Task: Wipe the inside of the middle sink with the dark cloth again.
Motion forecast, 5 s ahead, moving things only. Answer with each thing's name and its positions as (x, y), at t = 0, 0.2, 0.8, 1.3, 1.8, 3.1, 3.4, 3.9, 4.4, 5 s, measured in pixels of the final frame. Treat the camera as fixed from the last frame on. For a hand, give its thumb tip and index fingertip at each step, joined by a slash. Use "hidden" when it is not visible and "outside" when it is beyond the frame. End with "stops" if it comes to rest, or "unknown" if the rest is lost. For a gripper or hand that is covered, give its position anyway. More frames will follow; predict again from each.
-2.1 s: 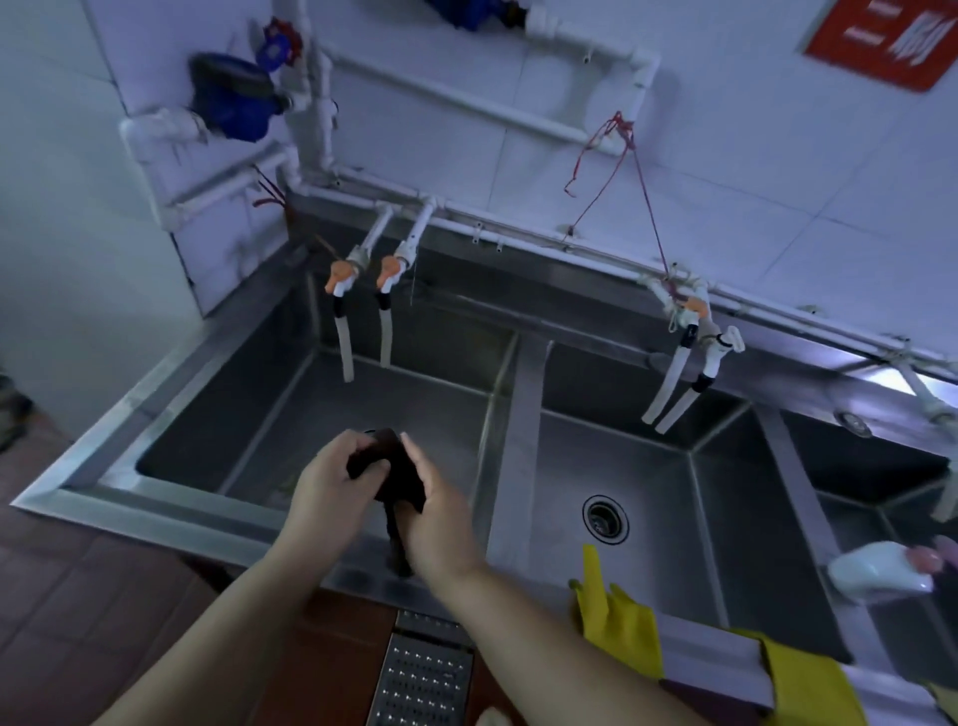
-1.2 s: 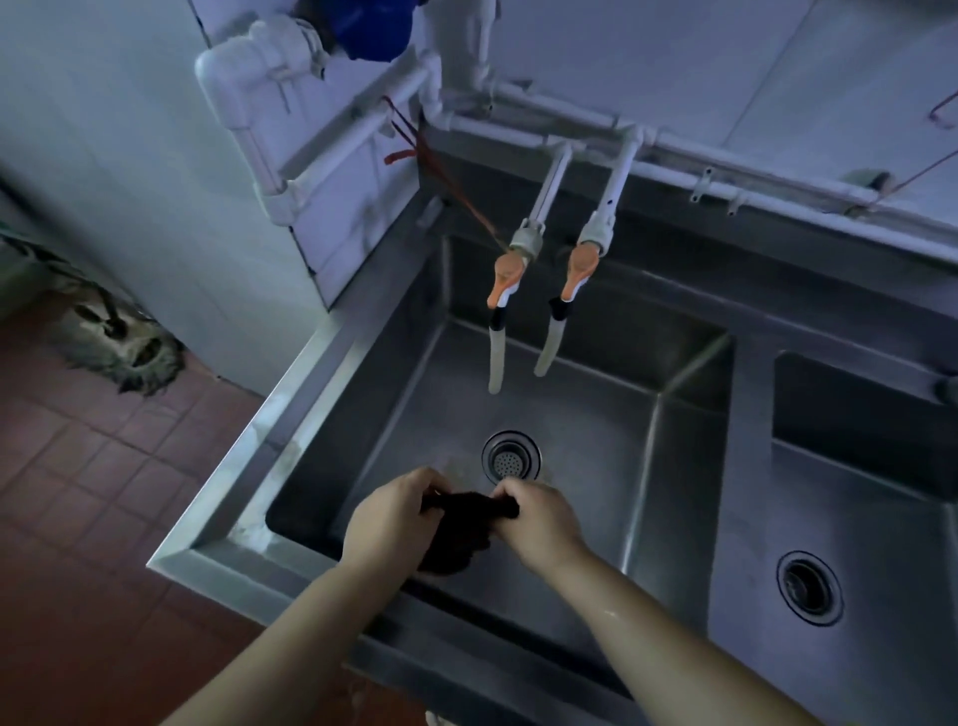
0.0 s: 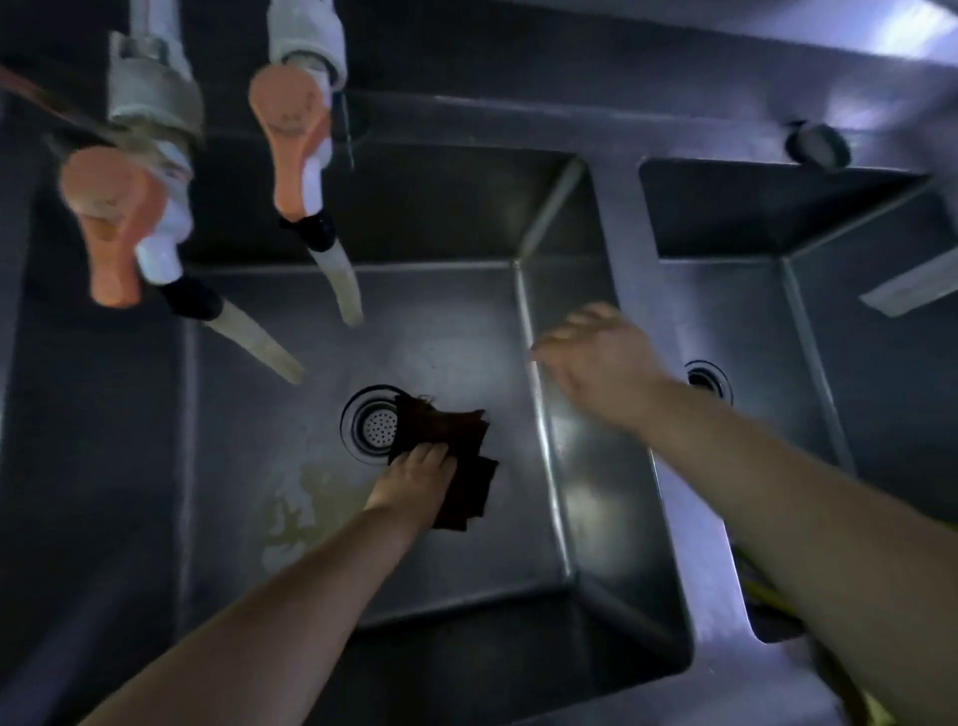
dark brown cloth: (445, 458) (447, 453) (520, 446) (488, 289) (499, 474) (438, 393) (446, 494) (442, 505) (488, 348) (396, 338)
left hand: (435, 484)/(453, 446) (465, 496)/(472, 436) (514, 495)/(545, 481) (509, 311)/(517, 276) (490, 534)/(517, 506) (459, 427)/(452, 391) (441, 564)/(463, 508) (418, 586)/(457, 516) (510, 389)/(513, 330) (424, 377)/(403, 330)
right hand: (567, 374)/(549, 370) (580, 319)/(580, 330) (579, 308)/(587, 326) (578, 301)/(583, 321) (581, 304)/(591, 323) (585, 301)/(594, 321) (584, 304)/(593, 321) (583, 304)/(592, 321) stops

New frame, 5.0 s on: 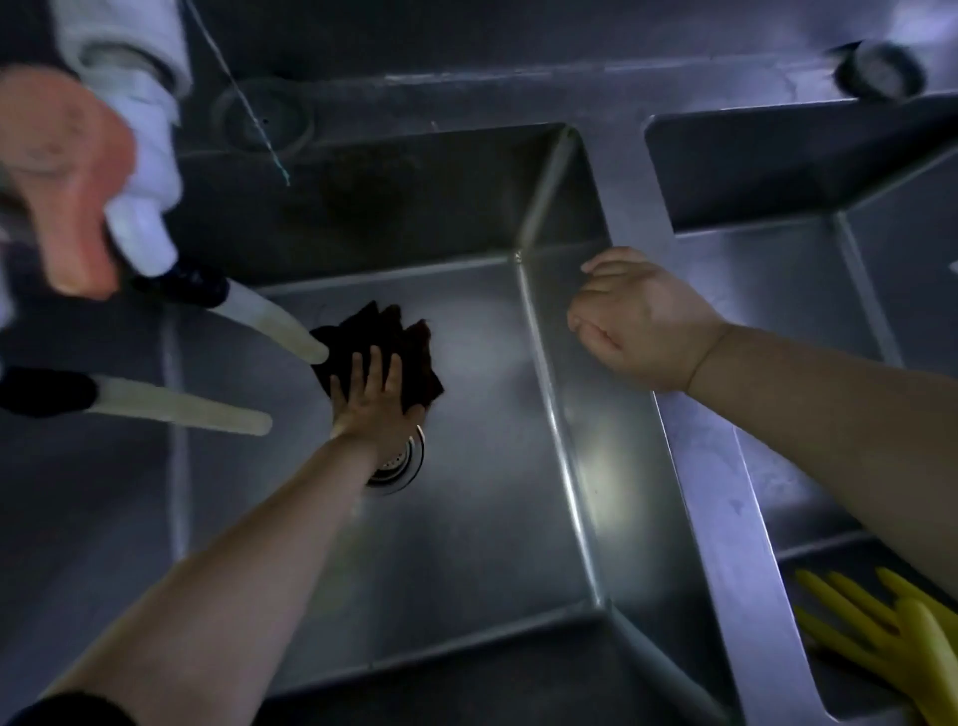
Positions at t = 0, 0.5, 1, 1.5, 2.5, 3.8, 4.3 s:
dark brown cloth: (379, 362) (351, 379) (342, 374) (202, 427) (309, 330) (202, 603) (244, 665)
left hand: (418, 399)/(391, 348) (282, 606)/(285, 558) (49, 634)/(60, 611) (47, 634)/(34, 660) (45, 627)/(35, 654) (11, 608)/(21, 622) outside/(10, 629)
right hand: (588, 308)/(595, 323) (461, 404)/(457, 409) (323, 398)/(329, 348) (198, 466)/(179, 421) (271, 335)/(305, 290) (210, 661)/(160, 645) (285, 694)/(238, 702)

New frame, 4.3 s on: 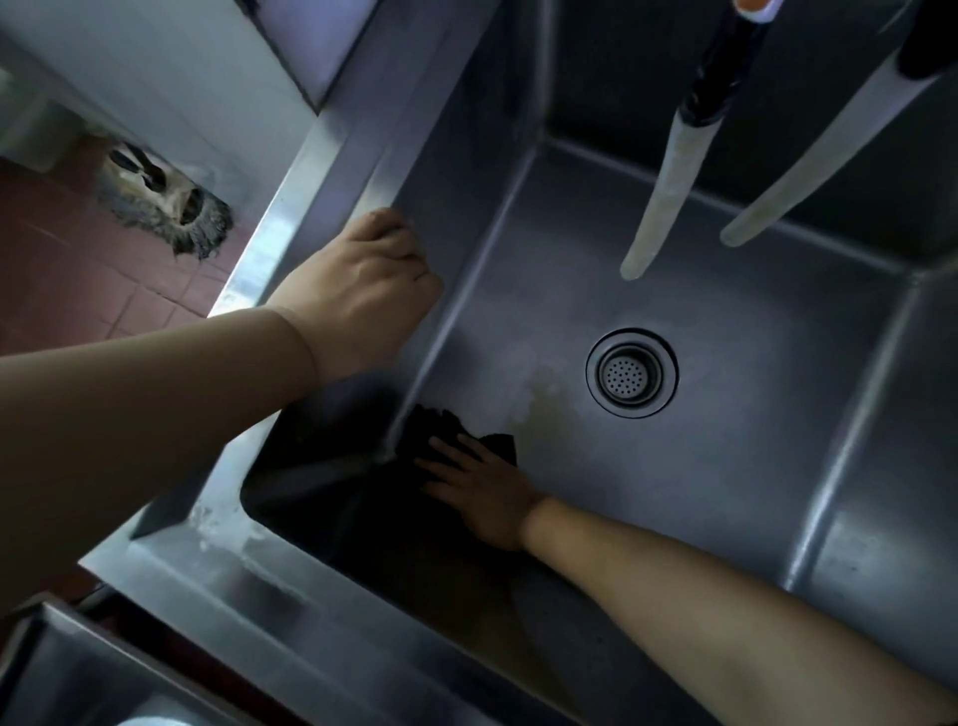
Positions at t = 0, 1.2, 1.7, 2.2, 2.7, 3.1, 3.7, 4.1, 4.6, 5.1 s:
dark brown cloth: (455, 458) (551, 477) (559, 397) (438, 421) (660, 474) (670, 583) (449, 532) (687, 666) (490, 594) (701, 626)
left hand: (412, 285)/(406, 304) (401, 286)/(400, 307) (406, 287)/(402, 312) (402, 290)/(399, 310) (399, 288)/(396, 314) (402, 281)/(400, 308) (400, 290)/(399, 309) (402, 295)/(399, 304) (417, 332)/(403, 317) (489, 429)/(519, 405)
right hand: (455, 503)/(420, 480) (545, 539)/(520, 491) (555, 423)/(550, 369) (417, 474)/(411, 426) (649, 510)/(634, 457) (682, 598)/(649, 558) (459, 540)/(445, 520) (670, 656)/(671, 645) (490, 598)/(489, 614) (689, 632)/(666, 572)

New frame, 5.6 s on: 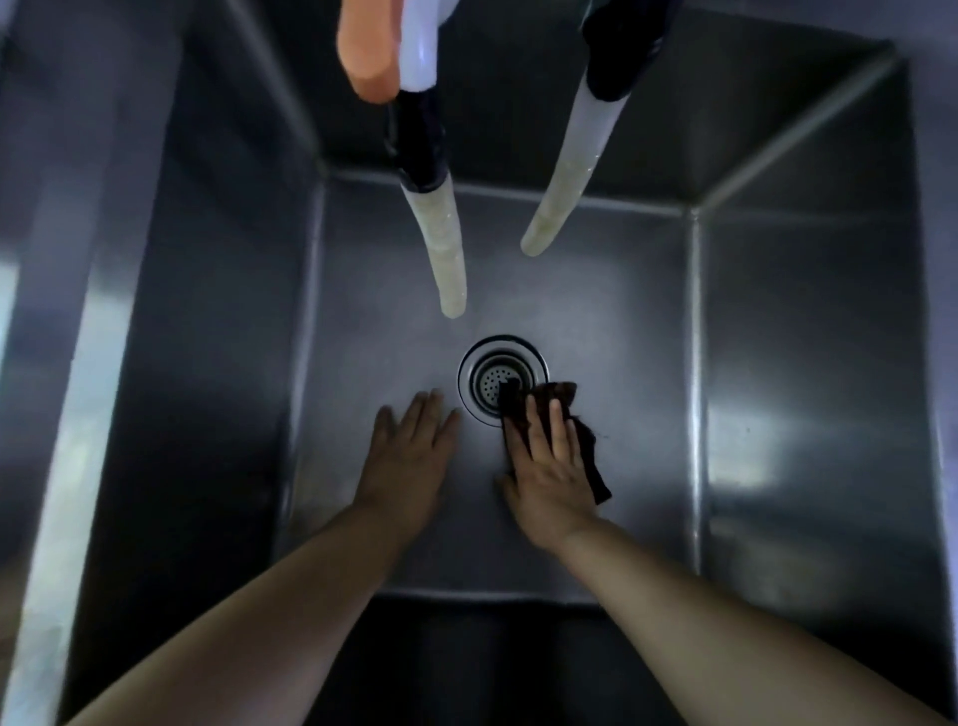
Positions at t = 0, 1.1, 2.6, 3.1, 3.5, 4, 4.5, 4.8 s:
dark brown cloth: (555, 436) (544, 400) (592, 408) (516, 293) (395, 402) (541, 505) (599, 345) (520, 260)
left hand: (442, 485)/(455, 400) (452, 479)/(475, 374) (459, 486)/(473, 362) (440, 483)/(417, 378) (321, 420)/(310, 375) (406, 489)/(416, 422) (440, 455)/(445, 373) (437, 443)/(444, 373)
right hand: (501, 469)/(508, 407) (482, 411)/(474, 384) (568, 410)/(567, 368) (477, 291)/(476, 239) (374, 434)/(357, 403) (530, 549)/(498, 504) (562, 349)/(568, 297) (482, 262)/(489, 208)

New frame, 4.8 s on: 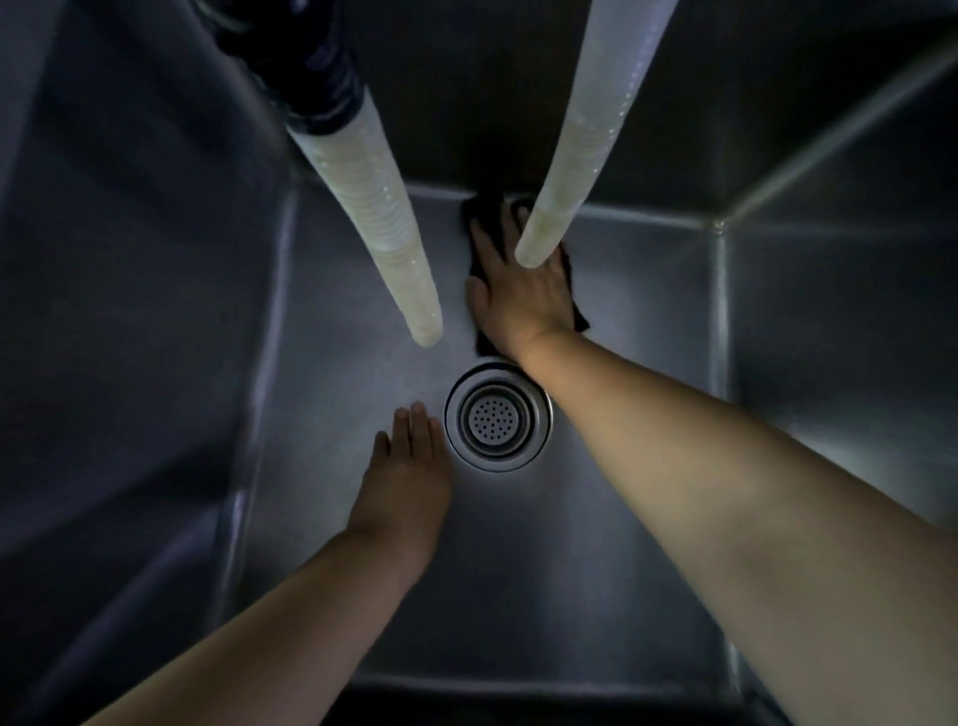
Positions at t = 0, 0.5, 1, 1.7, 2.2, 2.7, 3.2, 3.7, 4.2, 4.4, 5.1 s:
dark brown cloth: (519, 275) (448, 257) (631, 272) (670, 447) (663, 480) (402, 374) (382, 489) (327, 397) (379, 596) (481, 542) (665, 470)
left hand: (418, 492)/(429, 407) (414, 501)/(425, 407) (421, 522)/(428, 406) (429, 514)/(432, 409) (328, 685)/(336, 580) outside/(87, 694) outside outside outside outside outside
right hand: (475, 277)/(484, 216) (383, 275)/(378, 202) (601, 264)/(611, 211) (634, 451)/(668, 402) (624, 484)/(652, 432) (382, 418)/(363, 366) (362, 535)/(318, 486) (280, 432)/(253, 368) (384, 673)/(348, 641) (464, 595)/(427, 547) (614, 491)/(628, 417)

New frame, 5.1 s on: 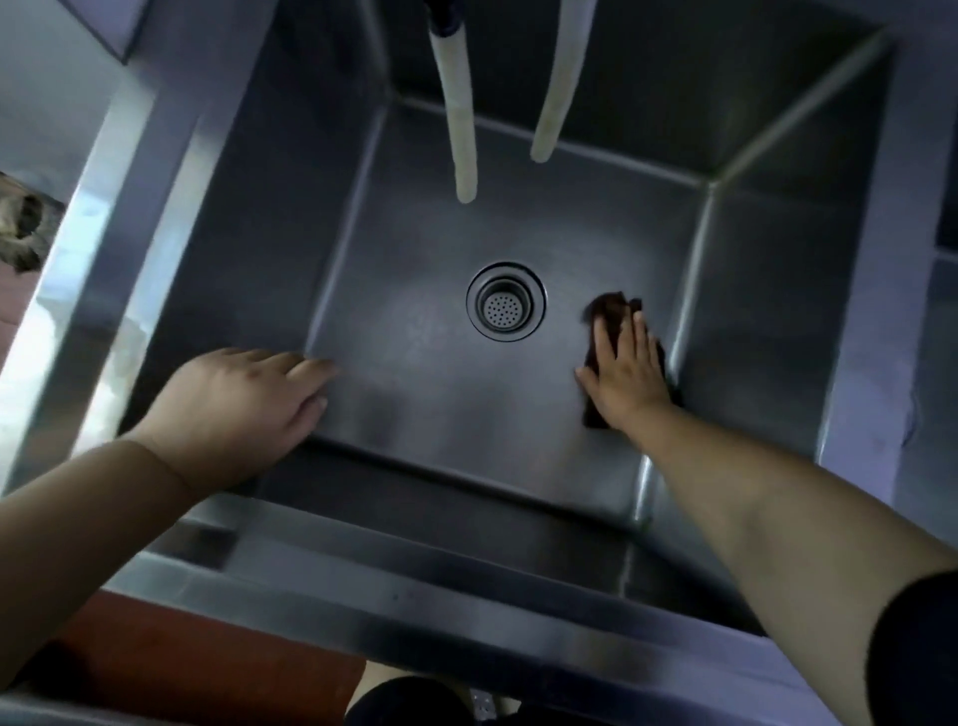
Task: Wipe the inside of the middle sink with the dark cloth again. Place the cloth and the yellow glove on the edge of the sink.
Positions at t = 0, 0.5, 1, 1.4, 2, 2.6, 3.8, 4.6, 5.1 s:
dark brown cloth: (618, 356) (632, 454) (509, 524) (339, 462) outside hidden hidden hidden outside
left hand: (321, 392)/(322, 371) (370, 434)/(386, 415) (222, 461)/(265, 439) (207, 500)/(241, 457) unknown
right hand: (578, 366)/(601, 316) (607, 469)/(614, 442) (530, 533)/(467, 520) (331, 494)/(293, 400) outside outside unknown

